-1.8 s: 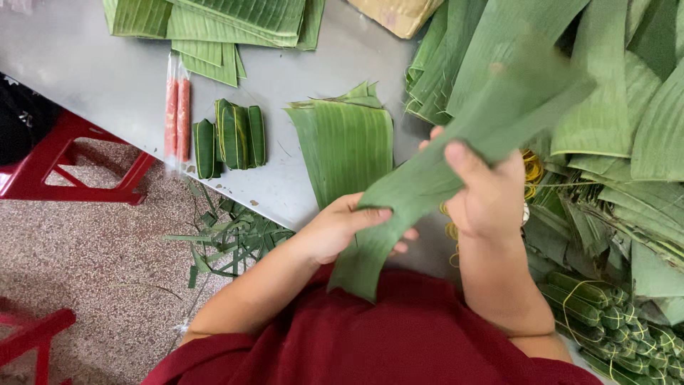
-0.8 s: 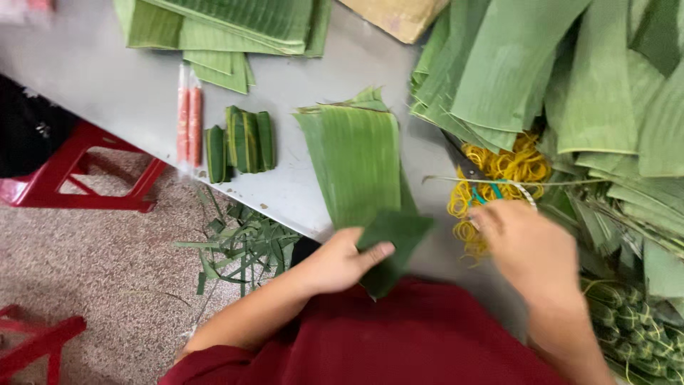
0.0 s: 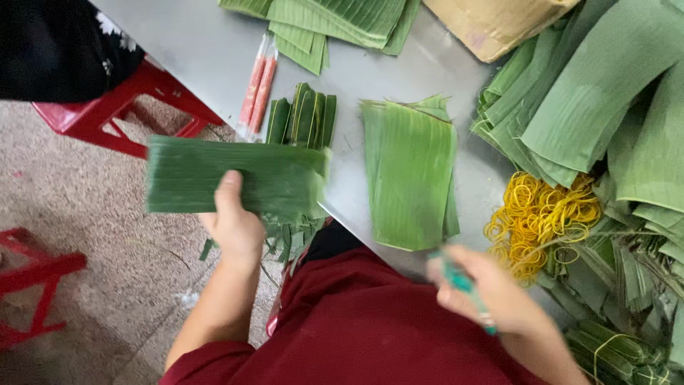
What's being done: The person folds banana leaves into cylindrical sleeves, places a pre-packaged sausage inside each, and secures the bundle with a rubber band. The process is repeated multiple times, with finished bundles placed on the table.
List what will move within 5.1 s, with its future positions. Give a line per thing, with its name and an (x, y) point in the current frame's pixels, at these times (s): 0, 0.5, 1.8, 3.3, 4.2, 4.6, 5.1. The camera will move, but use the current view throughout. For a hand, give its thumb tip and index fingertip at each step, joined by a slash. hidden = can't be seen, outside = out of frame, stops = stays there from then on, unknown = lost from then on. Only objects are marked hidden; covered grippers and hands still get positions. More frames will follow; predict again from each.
dark green banana leaf strip: (237, 178) (189, 227) (412, 233) (416, 168) (417, 162) (423, 153) (418, 143)
scissors with teal and white handles: (460, 280) (286, 238) (523, 210) stops
pink sausage in plastic wrap: (252, 89) (252, 89) (252, 89) (414, 191) hidden hidden hidden
left hand: (228, 173)/(223, 154) (210, 219)/(183, 199) (389, 237)/(408, 214) (390, 189)/(376, 194) (403, 194)/(406, 178) (408, 181)/(413, 166) (414, 176)/(414, 167)
right hand: (440, 283)/(437, 273) (285, 247)/(291, 260) (439, 226)/(440, 199) (434, 198)/(444, 206) (419, 197)/(424, 179) (421, 186)/(425, 162) (429, 162)/(430, 140)

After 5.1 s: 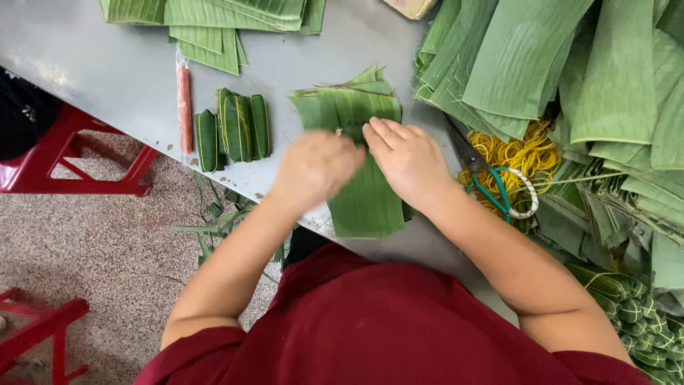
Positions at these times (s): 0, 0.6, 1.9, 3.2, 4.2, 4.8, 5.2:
dark green banana leaf strip: (357, 135) (362, 198) hidden hidden hidden hidden hidden
large light green banana leaf wrapper: (361, 176) (355, 145) (354, 139) (342, 151) (360, 216) (373, 226) (389, 222)
left hand: (358, 171)/(356, 162) (357, 223)/(361, 208) (356, 175)/(352, 157) (360, 166)/(359, 137) (362, 223)/(368, 175) (357, 228)/(385, 208) (375, 251)/(390, 185)
right hand: (373, 151)/(368, 129) (375, 213)/(371, 189) (368, 174)/(366, 148) (363, 174)/(369, 126) (358, 238)/(354, 195) (360, 233)/(362, 210) (394, 187)/(381, 189)

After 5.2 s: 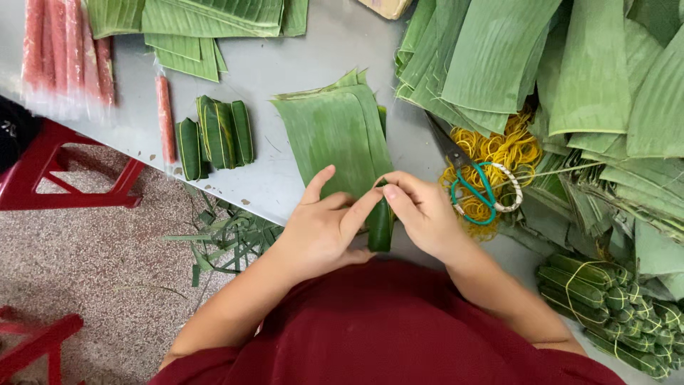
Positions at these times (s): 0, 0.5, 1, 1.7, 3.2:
large light green banana leaf wrapper: (381, 222) (385, 225) (385, 227) (329, 192) (349, 225)
yellow rubber band: hidden hidden (501, 163) (365, 184) (387, 202)
left hand: (369, 252)/(380, 185) (390, 252)/(380, 188) (389, 268)/(378, 184) (307, 230)/(345, 160) (374, 253)/(317, 194)
right hand: (385, 187)/(373, 189) (417, 176)/(409, 171) (487, 150)/(492, 151) (382, 191)/(382, 188) (375, 221)/(360, 178)

